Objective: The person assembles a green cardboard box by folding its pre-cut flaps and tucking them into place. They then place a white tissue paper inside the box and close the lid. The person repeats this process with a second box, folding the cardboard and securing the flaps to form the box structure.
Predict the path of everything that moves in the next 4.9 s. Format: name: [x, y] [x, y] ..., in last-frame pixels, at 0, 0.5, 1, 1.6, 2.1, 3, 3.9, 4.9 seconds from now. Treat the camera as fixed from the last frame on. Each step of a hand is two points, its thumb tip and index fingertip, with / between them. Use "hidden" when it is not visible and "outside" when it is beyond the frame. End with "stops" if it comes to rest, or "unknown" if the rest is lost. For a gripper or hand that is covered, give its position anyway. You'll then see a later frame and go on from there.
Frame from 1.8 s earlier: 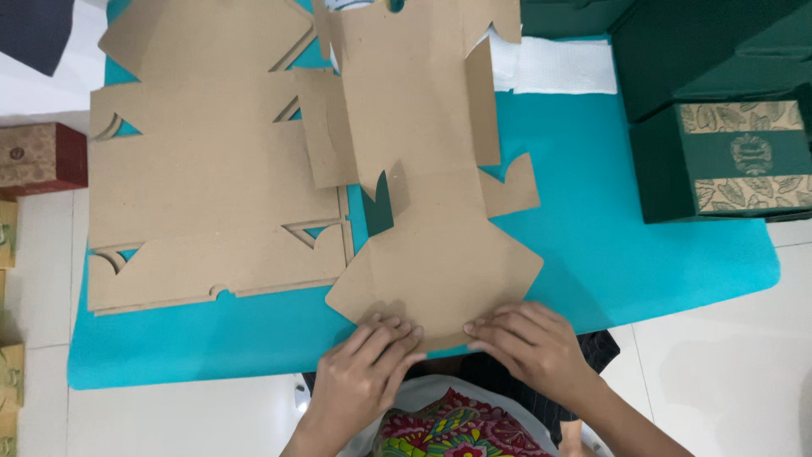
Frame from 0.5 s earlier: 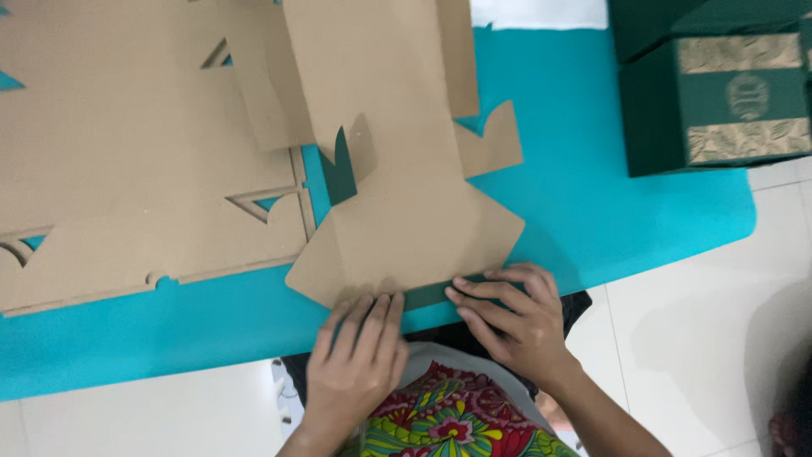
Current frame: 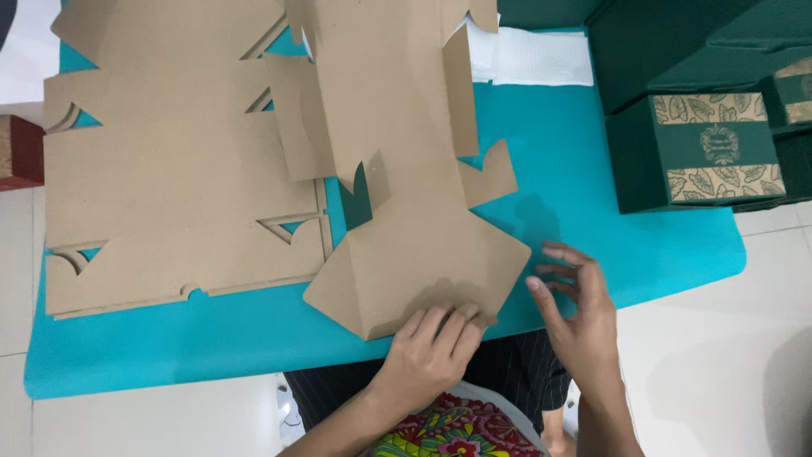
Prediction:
green cardboard box with brown interior: [400, 150] [395, 150] [392, 155] [395, 150] [392, 151] [398, 162] [394, 164] [403, 124]
left hand: [491, 325]/[475, 326] [484, 324]/[484, 310] [484, 323]/[478, 315] [480, 316]/[476, 308] [484, 317]/[473, 312] [368, 269]/[358, 224] [363, 349]/[350, 244] [340, 216]/[286, 216]
right hand: [532, 283]/[544, 255] [517, 286]/[515, 242] [483, 283]/[462, 261] [475, 275]/[457, 244] [486, 297]/[466, 273] [495, 239]/[459, 218] [484, 255]/[476, 242] [473, 191]/[486, 178]

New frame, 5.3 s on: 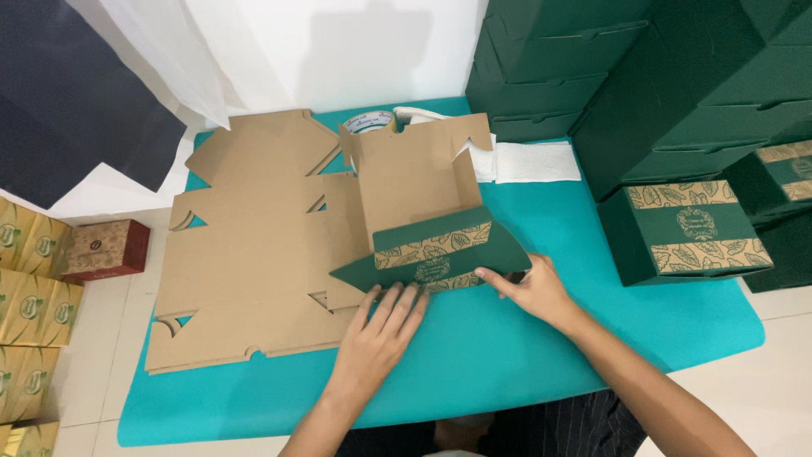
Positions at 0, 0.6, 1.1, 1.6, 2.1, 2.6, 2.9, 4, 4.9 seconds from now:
green cardboard box with brown interior: [421, 216] [412, 216] [413, 216] [411, 217] [407, 223] [410, 225] [414, 223] [435, 310] [424, 306]
left hand: [405, 318]/[423, 293] [437, 330]/[425, 280] [437, 321]/[418, 288] [429, 312]/[392, 289] [443, 318]/[410, 286] [430, 302]/[421, 284] [424, 312]/[425, 271] [360, 380]/[314, 338] [459, 406]/[463, 367]
right hand: [480, 275]/[494, 281] [472, 282]/[473, 261] [439, 308]/[426, 284] [453, 294]/[452, 279] [449, 308]/[445, 289] [445, 307]/[437, 296] [497, 196]/[523, 181] [492, 391]/[518, 346] [528, 427]/[545, 361]

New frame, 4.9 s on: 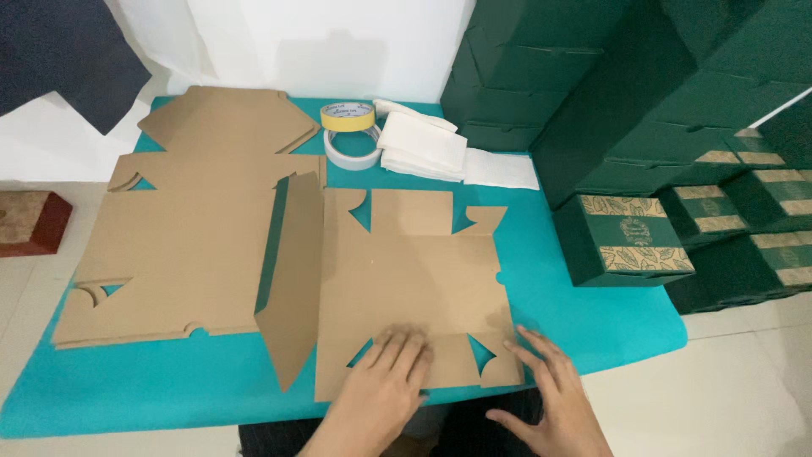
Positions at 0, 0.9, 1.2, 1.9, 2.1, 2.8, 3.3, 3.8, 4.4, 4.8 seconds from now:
green cardboard box with brown interior: [393, 286] [388, 281] [391, 281] [391, 280] [389, 281] [384, 281] [385, 280] [389, 280] [408, 270] [423, 251]
left hand: [422, 389]/[429, 348] [430, 322]/[413, 334] [442, 322]/[424, 333] [434, 318]/[429, 326] [425, 317]/[427, 327] [430, 311]/[428, 324] [436, 315]/[428, 328] [337, 419]/[347, 398] [375, 370]/[388, 352] [397, 342]/[409, 335]
right hand: [488, 414]/[508, 345] [483, 322]/[487, 314] [475, 329]/[472, 314] [489, 322]/[473, 310] [485, 319]/[474, 314] [474, 313]/[467, 308] [458, 330]/[450, 316] [459, 330]/[455, 317] [456, 328]/[463, 324] [449, 331]/[445, 328]

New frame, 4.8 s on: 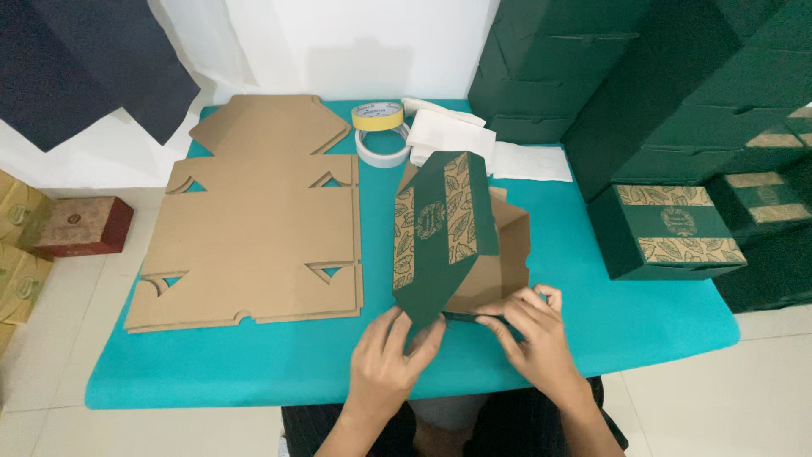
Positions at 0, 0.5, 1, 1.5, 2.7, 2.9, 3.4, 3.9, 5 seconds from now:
left hand: [430, 329]/[441, 322] [420, 318]/[402, 312] [422, 322]/[393, 321] [427, 314]/[406, 329] [421, 314]/[416, 323] [425, 318]/[424, 325] [426, 310]/[423, 319] [424, 311]/[418, 316] [416, 310]/[415, 302]
right hand: [481, 320]/[476, 316] [476, 319]/[470, 315] [467, 316]/[470, 312] [470, 316]/[458, 314] [457, 322]/[458, 325] [462, 319]/[464, 325] [465, 332]/[458, 331] [473, 320]/[458, 313] [467, 313]/[459, 302]

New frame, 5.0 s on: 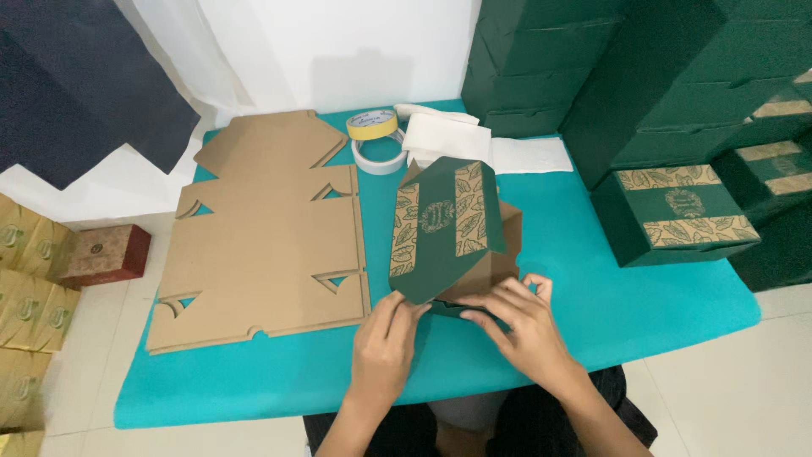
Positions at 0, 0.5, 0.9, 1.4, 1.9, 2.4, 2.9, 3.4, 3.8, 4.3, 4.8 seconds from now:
green cardboard box with brown interior: [452, 239] [454, 238] [456, 237] [452, 236] [456, 237] [458, 236] [441, 241] [435, 241] [425, 242] [429, 239] [420, 241]
left hand: [417, 315]/[415, 307] [423, 303]/[432, 302] [419, 303]/[413, 312] [421, 301]/[406, 312] [427, 300]/[422, 308] [419, 296]/[428, 298] [381, 297]/[382, 286] [356, 323]/[351, 308] [337, 353]/[360, 306] [361, 306]/[366, 314] [388, 295]/[377, 296]
right hand: [466, 314]/[458, 303] [467, 313]/[462, 315] [461, 318]/[448, 310] [467, 313]/[450, 303] [480, 313]/[461, 322] [472, 317]/[454, 324] [465, 311]/[462, 299] [461, 309]/[456, 297] [465, 307]/[458, 299] [479, 306]/[474, 300] [488, 298]/[473, 301]

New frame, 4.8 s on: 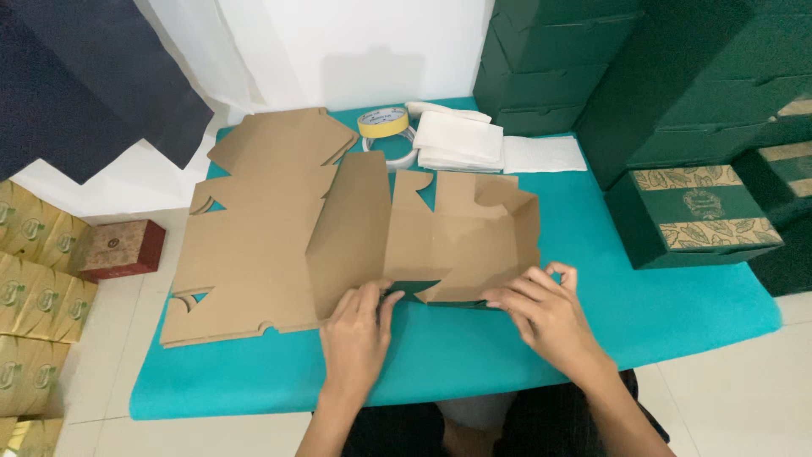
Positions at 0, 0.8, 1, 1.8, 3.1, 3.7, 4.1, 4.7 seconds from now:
green cardboard box with brown interior: [431, 239] [433, 238] [446, 234] [448, 232] [458, 232] [470, 242] [473, 244] [467, 295]
left hand: [399, 293]/[387, 293] [399, 306]/[406, 304] [420, 300]/[421, 300] [426, 290]/[423, 290] [435, 289]/[432, 290] [467, 330]/[459, 297] [477, 335]/[451, 305] [380, 288]/[380, 267]
right hand: [500, 298]/[485, 301] [489, 294]/[485, 286] [480, 296]/[475, 292] [477, 297]/[464, 292] [472, 302]/[463, 298] [533, 249]/[522, 223] [543, 248]/[527, 245] [469, 377]/[458, 326]

